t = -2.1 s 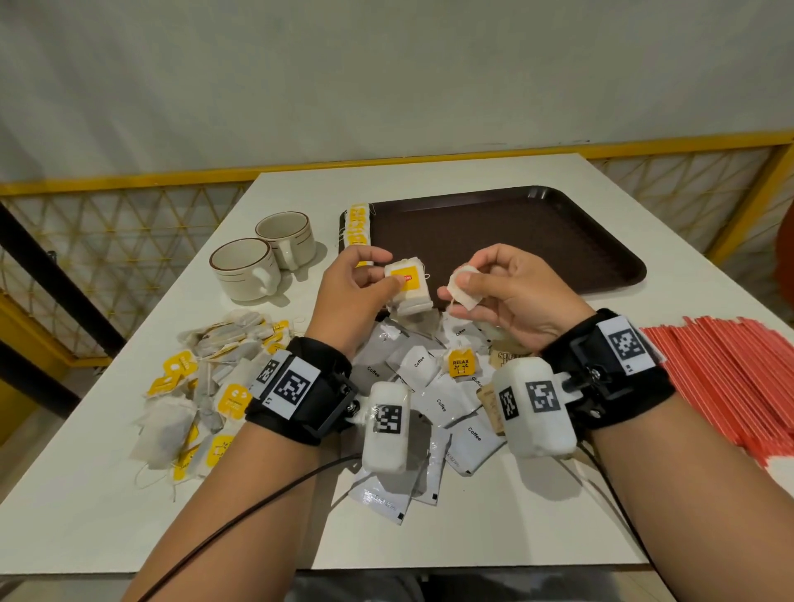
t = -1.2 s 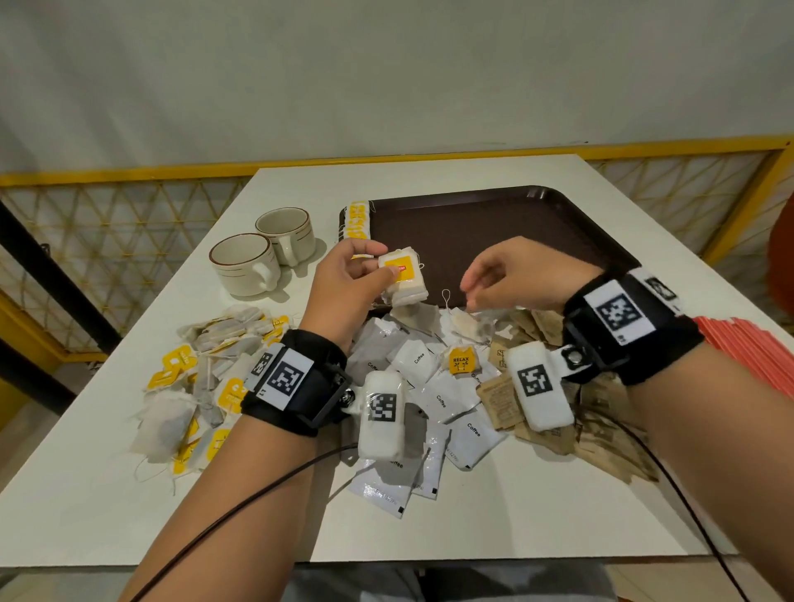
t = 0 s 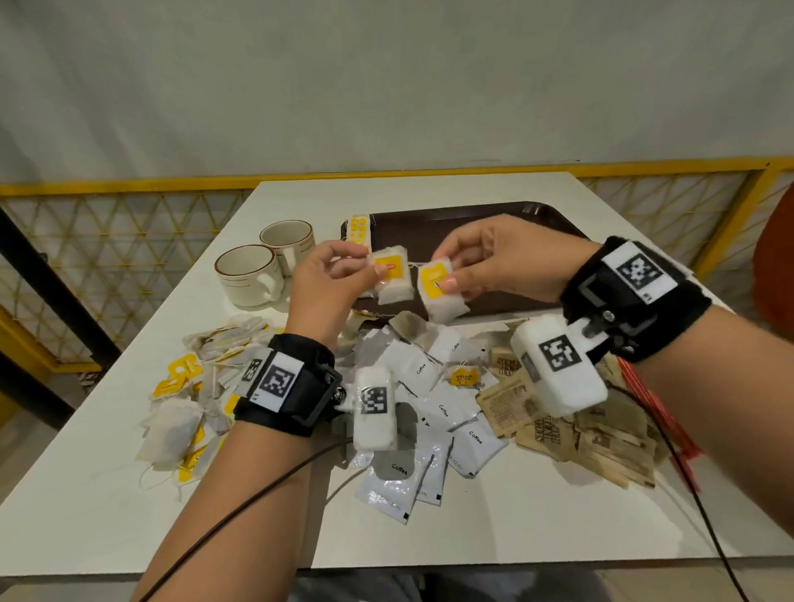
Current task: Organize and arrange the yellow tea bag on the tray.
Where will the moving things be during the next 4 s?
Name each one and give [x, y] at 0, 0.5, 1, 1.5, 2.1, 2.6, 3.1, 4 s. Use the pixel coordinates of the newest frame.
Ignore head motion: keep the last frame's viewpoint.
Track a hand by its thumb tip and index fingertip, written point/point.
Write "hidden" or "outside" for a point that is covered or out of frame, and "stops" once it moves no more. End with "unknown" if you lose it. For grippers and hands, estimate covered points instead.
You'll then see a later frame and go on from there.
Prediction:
stack of yellow-tagged tea bags: [392, 274] [423, 301] [381, 275] [395, 285] [377, 278] [344, 272] [329, 264] [333, 266]
white tea bag with yellow tag: [440, 289] [419, 281] hidden hidden hidden hidden hidden hidden
tea bag with yellow RELAX tag: [466, 376] [466, 376] [450, 338] [407, 294] hidden hidden hidden hidden
white tea bag with yellow tag: [412, 329] [412, 329] [412, 329] [412, 329] [412, 329] [408, 329] [401, 310] [365, 319]
left hand: [384, 269]/[366, 254] [421, 287]/[410, 261] [373, 272]/[361, 253] [396, 285]/[386, 262] [356, 268]/[376, 265] [338, 265]/[322, 241] [323, 259]/[309, 238] [326, 262]/[314, 243]
right hand: [441, 288]/[430, 271] [427, 290]/[422, 265] [455, 343]/[453, 334] [403, 286]/[414, 282] [425, 298]/[419, 293] [410, 341]/[399, 319] [395, 297]/[393, 297] [357, 322]/[372, 316]

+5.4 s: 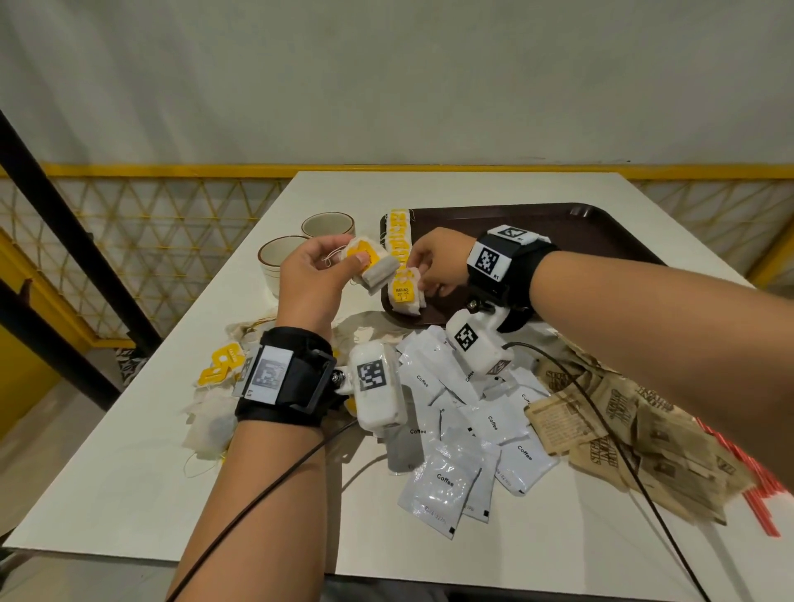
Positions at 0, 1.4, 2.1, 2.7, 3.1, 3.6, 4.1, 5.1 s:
stack of yellow-tagged tea bags: [371, 262] [369, 263] [378, 271] [389, 275] [370, 272] [368, 273] [370, 273] [430, 191]
tea bag with yellow RELAX tag: hidden hidden hidden [404, 257] [420, 292] [411, 296] stops
left hand: [364, 254]/[353, 236] [362, 253]/[352, 236] [372, 263]/[362, 246] [391, 272]/[376, 252] [370, 261]/[355, 244] [370, 260]/[356, 245] [371, 261]/[358, 247] [429, 192]/[432, 182]
right hand: [422, 288]/[409, 275] [401, 300]/[399, 289] [399, 256]/[396, 251] [406, 259]/[401, 246] [417, 290]/[418, 284] [411, 294]/[425, 276] [415, 315]/[413, 305] [441, 198]/[440, 190]

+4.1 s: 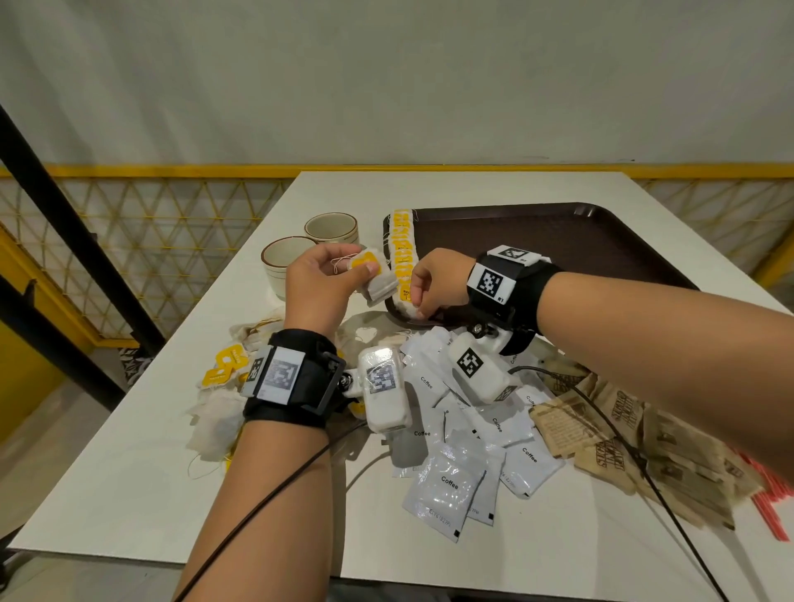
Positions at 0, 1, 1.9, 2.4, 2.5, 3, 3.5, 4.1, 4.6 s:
stack of yellow-tagged tea bags: [373, 274] [434, 191] [430, 216] [429, 219] [429, 219] [429, 220] stops
left hand: [375, 262]/[362, 248] [432, 192]/[436, 182] [420, 199]/[425, 199] [418, 198]/[420, 198] [414, 199]/[414, 199] [414, 200]/[406, 201] [420, 197]/[414, 198] stops
right hand: [419, 316]/[417, 306] [444, 198]/[444, 190] [442, 215]/[437, 201] [434, 213]/[433, 202] [434, 213]/[434, 202] [431, 212]/[437, 203] [427, 212]/[433, 211] [436, 207]/[436, 203] [436, 209]/[438, 202]

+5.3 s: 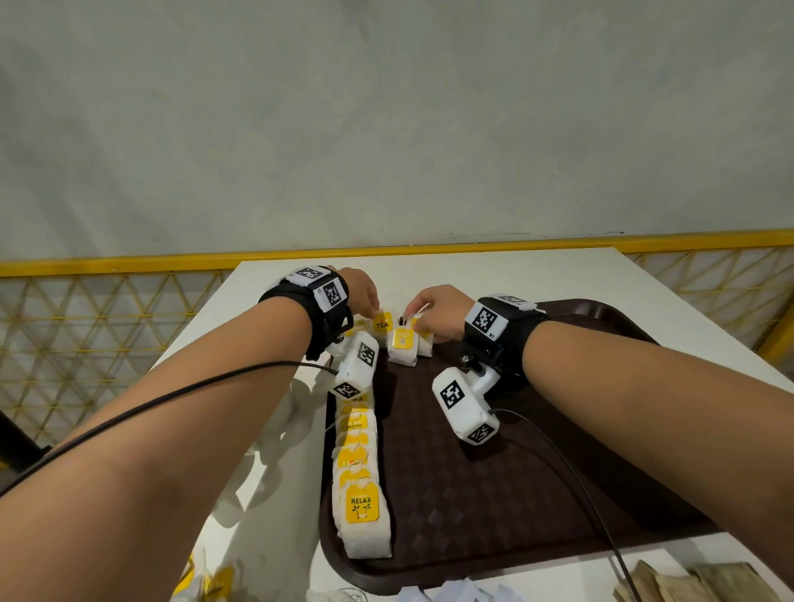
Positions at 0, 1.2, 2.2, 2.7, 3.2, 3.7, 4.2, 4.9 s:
stack of yellow-tagged tea bags: [404, 340] [389, 342] stops
left hand: [381, 307]/[377, 304] [388, 357]/[366, 344] [363, 315]/[355, 310] [374, 298]/[360, 302] [365, 312]/[361, 311] [365, 303]/[359, 304] [379, 314]/[364, 313] [381, 311]/[359, 308]
right hand: [419, 326]/[406, 321] [398, 356]/[397, 347] [402, 341]/[396, 333] [394, 338]/[396, 333] [398, 341]/[396, 333] [394, 331]/[400, 327] [381, 350]/[391, 344] [383, 366]/[394, 354]

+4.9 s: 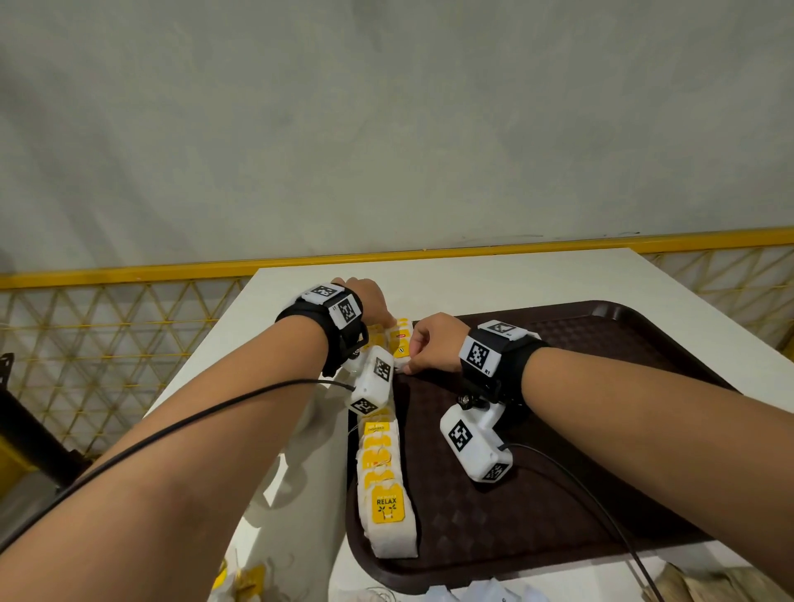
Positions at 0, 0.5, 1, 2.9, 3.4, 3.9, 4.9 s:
left hand: [398, 315]/[376, 312] [402, 323]/[389, 318] [384, 336]/[380, 338] [355, 316]/[356, 315] [361, 342]/[364, 344] [353, 344]/[352, 342] [353, 335]/[349, 357]
right hand: [402, 370]/[413, 357] [405, 365]/[413, 359] [430, 347]/[417, 343] [399, 361]/[409, 348] [402, 355]/[411, 338] [417, 354]/[419, 338] [380, 394]/[378, 391]

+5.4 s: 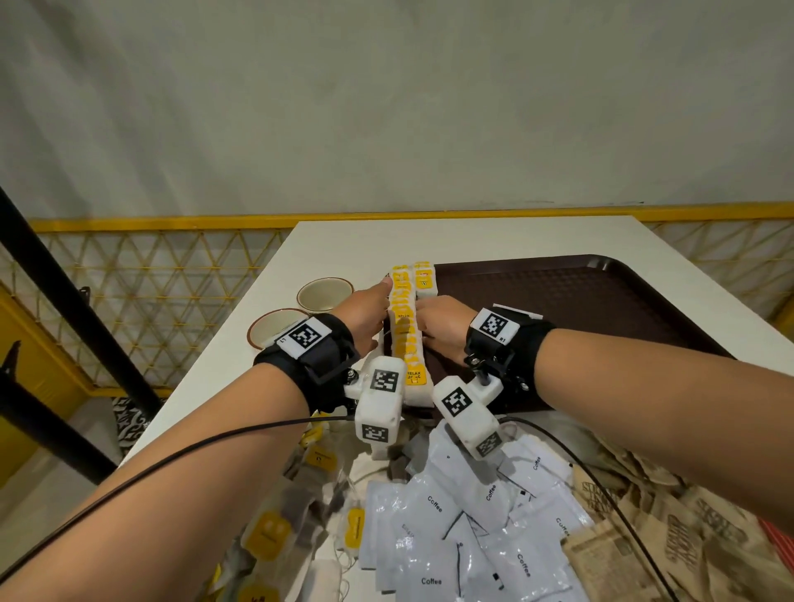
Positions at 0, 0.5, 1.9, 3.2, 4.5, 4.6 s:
white tea bag with yellow tag: hidden hidden [270, 429] [338, 349] [455, 396] [451, 408]
small bunch of white tea bags: hidden hidden [304, 451] [393, 370] [519, 410] [518, 411]
left hand: [392, 279]/[398, 301] [394, 287]/[390, 308] [267, 470]/[290, 431] [342, 353]/[355, 343] [449, 376]/[435, 370] [447, 379]/[432, 372]
right hand: [411, 329]/[397, 327] [409, 333]/[408, 330] [301, 533]/[285, 445] [386, 368]/[379, 358] [501, 391]/[494, 370] [495, 402]/[490, 367]

